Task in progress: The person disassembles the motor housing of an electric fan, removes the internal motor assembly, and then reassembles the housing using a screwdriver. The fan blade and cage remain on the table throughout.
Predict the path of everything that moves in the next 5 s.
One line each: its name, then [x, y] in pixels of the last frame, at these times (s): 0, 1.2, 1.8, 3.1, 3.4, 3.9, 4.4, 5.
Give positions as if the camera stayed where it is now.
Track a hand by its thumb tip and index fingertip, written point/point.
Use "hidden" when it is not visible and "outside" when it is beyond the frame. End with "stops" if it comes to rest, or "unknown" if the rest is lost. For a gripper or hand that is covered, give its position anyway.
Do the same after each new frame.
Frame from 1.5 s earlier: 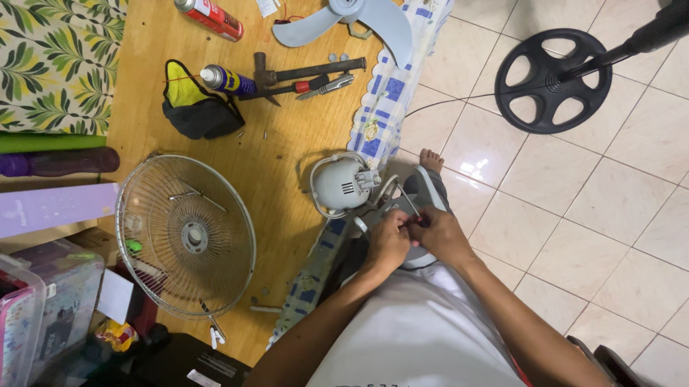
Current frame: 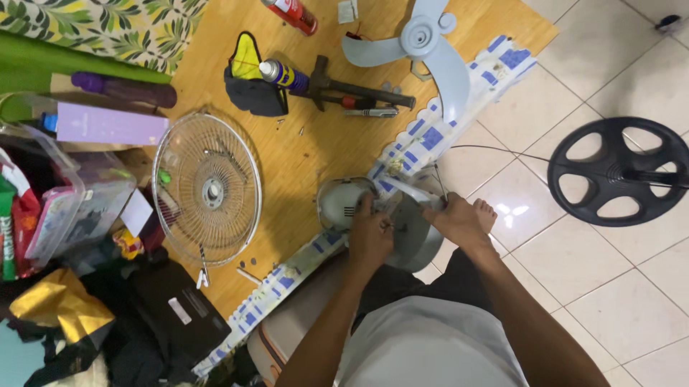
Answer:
grey fan motor housing: [344, 203] [337, 212] [337, 207] [337, 202] [335, 199] [329, 205] stops
grey round fan base with bracket arms: [411, 228] [395, 229] [392, 226] [389, 228] [387, 227] [385, 229] [380, 231] [377, 236]
red-handled screwdriver: [441, 189] [427, 202] [427, 208] [421, 204] [420, 205] [396, 274] [397, 282] [399, 259]
left hand: [391, 226]/[389, 221] [373, 244]/[370, 238] [369, 243]/[365, 238] [367, 239]/[366, 224] [365, 235]/[364, 221] [361, 237]/[360, 221] [357, 235]/[359, 226] [350, 236]/[352, 226]
right hand: [424, 211]/[442, 208] [403, 219]/[418, 206] [399, 221]/[417, 207] [395, 213]/[410, 209] [395, 211]/[414, 204] [396, 289]/[403, 268] [384, 279]/[403, 269] [377, 251]/[397, 244]

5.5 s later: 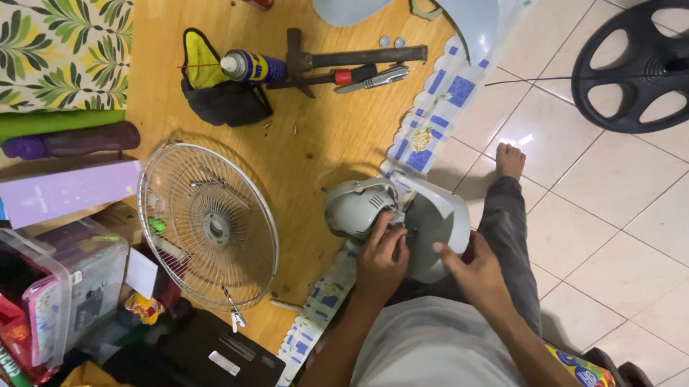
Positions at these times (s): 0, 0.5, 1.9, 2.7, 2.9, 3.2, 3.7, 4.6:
grey fan motor housing: [358, 210] [358, 212] [372, 214] [380, 198] [385, 198] [380, 194] [380, 189] [388, 186]
grey round fan base with bracket arms: [436, 228] [436, 234] [453, 238] [450, 214] [450, 214] [442, 211] [446, 211] [435, 202]
red-handled screwdriver: [468, 252] [525, 218] [367, 189] [488, 221] [484, 211] [476, 204] [481, 195] [477, 188]
left hand: [403, 238]/[401, 230] [403, 241]/[402, 231] [422, 245]/[420, 235] [430, 231]/[427, 219] [430, 230]/[431, 216] [425, 225]/[424, 214] [426, 220]/[435, 208] [431, 224]/[443, 214]
right hand: [440, 244]/[457, 234] [509, 226]/[523, 216] [391, 196]/[380, 189] [457, 231]/[473, 216] [458, 226]/[474, 205] [453, 220]/[469, 197] [459, 215]/[483, 179] [459, 198]/[464, 187]

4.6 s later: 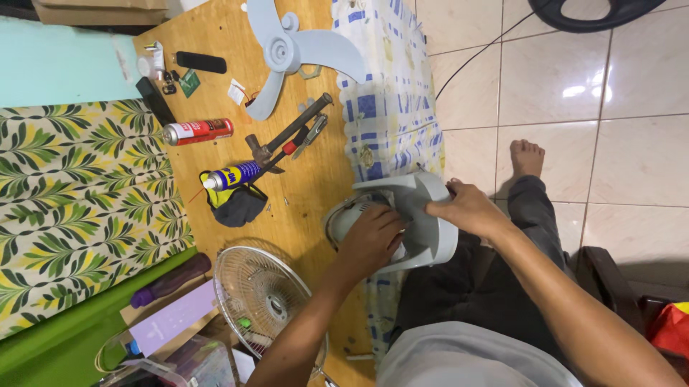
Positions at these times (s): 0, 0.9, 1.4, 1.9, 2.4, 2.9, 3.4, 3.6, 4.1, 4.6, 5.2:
grey fan motor housing: [344, 223] [327, 229] [320, 231] [309, 237] [297, 238] [288, 238] [295, 239] [290, 241] [282, 248] [278, 269] [278, 269]
grey round fan base with bracket arms: [418, 219] [418, 221] [419, 221] [417, 222] [418, 223] [419, 231] [420, 237] [419, 240] [420, 241] [436, 245] [455, 249]
left hand: [402, 240]/[405, 226] [399, 237]/[400, 228] [399, 237]/[398, 229] [395, 238]/[395, 229] [394, 239]/[392, 231] [395, 243]/[391, 236] [391, 250]/[393, 245] [389, 250]/[393, 243] [386, 254]/[385, 250] [402, 254]/[404, 251] [433, 252]/[431, 244]
right hand: [430, 207]/[445, 195] [425, 208]/[440, 208] [424, 206]/[435, 215] [420, 206]/[435, 217] [418, 209]/[436, 222] [418, 228]/[438, 246] [421, 229]/[440, 249] [419, 237]/[432, 258] [421, 239]/[438, 256] [438, 247]/[447, 257] [458, 259]/[475, 260]

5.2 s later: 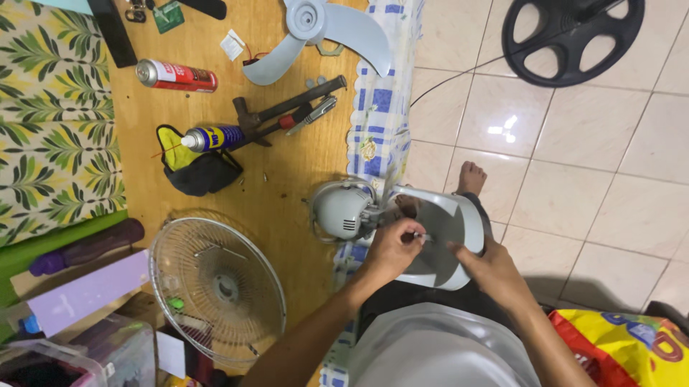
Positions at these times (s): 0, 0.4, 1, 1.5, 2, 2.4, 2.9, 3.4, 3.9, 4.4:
grey fan motor housing: [343, 211] [343, 211] [343, 211] [370, 210] [399, 191] [410, 180] stops
grey round fan base with bracket arms: [439, 239] [465, 234] [512, 188] [501, 118] [427, 69] [437, 70] stops
red-handled screwdriver: hidden hidden hidden hidden hidden hidden [455, 9] [488, 12] [403, 98] [343, 160]
left hand: [424, 238]/[422, 231] [450, 243]/[447, 234] [497, 205]/[490, 203] [410, 173]/[403, 168] [405, 211]/[400, 210] [424, 206]/[418, 207] [422, 198]/[415, 200] [405, 190]/[398, 191] [365, 201]/[363, 195] [350, 208]/[347, 202]
right hand: [453, 246]/[462, 249] [476, 254]/[491, 248] [533, 210]/[552, 187] [515, 124]/[529, 102] [438, 44]/[446, 51] [450, 37]/[444, 32] [463, 20]/[452, 1] [493, 31]/[483, 9] [417, 120]/[408, 101] [330, 172]/[324, 166]

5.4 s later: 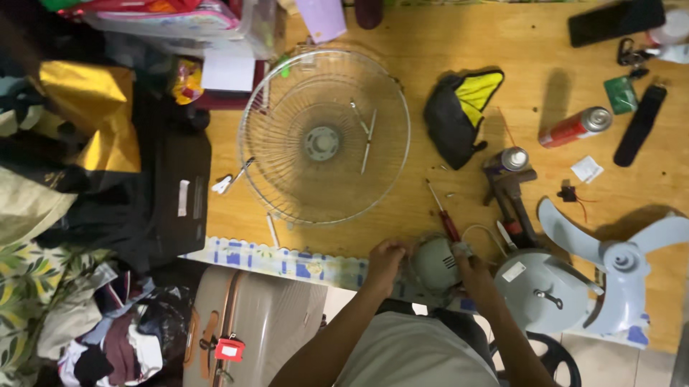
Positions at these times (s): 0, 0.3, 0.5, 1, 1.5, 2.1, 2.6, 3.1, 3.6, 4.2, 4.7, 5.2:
grey fan motor housing: [437, 264] [425, 247] [416, 236] [420, 229] stops
grey round fan base with bracket arms: [541, 292] [541, 292] [541, 292] [541, 292] [541, 292] [541, 292] [541, 292] [524, 274] [540, 277] stops
small silver wrench: [360, 117] [360, 117] [360, 117] [360, 117] [366, 120] [378, 111] [543, 318] [550, 294] [544, 292] [558, 288] stops
left hand: [402, 251]/[405, 249] [396, 230]/[400, 228] [386, 219]/[388, 215] [354, 170]/[358, 172] [358, 99]/[351, 105] [363, 119]/[359, 118] [512, 325]/[506, 325] [516, 280]/[516, 268] [530, 281]/[531, 274] stops
right hand: [460, 253]/[457, 257] [445, 249]/[443, 247] [436, 242]/[435, 243] [447, 271]/[450, 259] [461, 275]/[465, 265] [460, 257]/[463, 245] [551, 311]/[530, 303] [539, 298]/[530, 295] [538, 299]/[533, 300] [555, 293]/[553, 292] [542, 300]/[534, 299] [546, 299]/[538, 297]

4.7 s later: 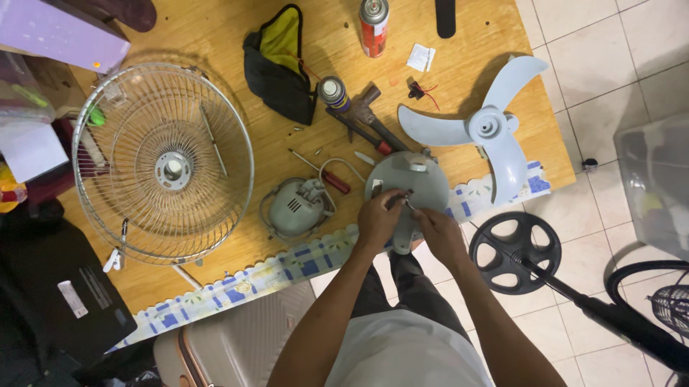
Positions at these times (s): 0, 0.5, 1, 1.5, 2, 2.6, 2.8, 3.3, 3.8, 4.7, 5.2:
small silver wrench: [411, 207] [415, 203] [412, 205] [417, 204] [418, 200] [416, 199] [418, 207] [417, 206] [413, 211] [460, 188] [452, 172]
right hand: [419, 212]/[418, 213] [423, 209]/[421, 208] [418, 210]/[414, 220] [427, 208]/[424, 203] [425, 206]/[426, 201] [426, 202]/[431, 199] [425, 216]/[428, 209] [426, 213]/[422, 212] [422, 225]/[418, 228] [452, 187]/[453, 189] [443, 172]/[445, 171]

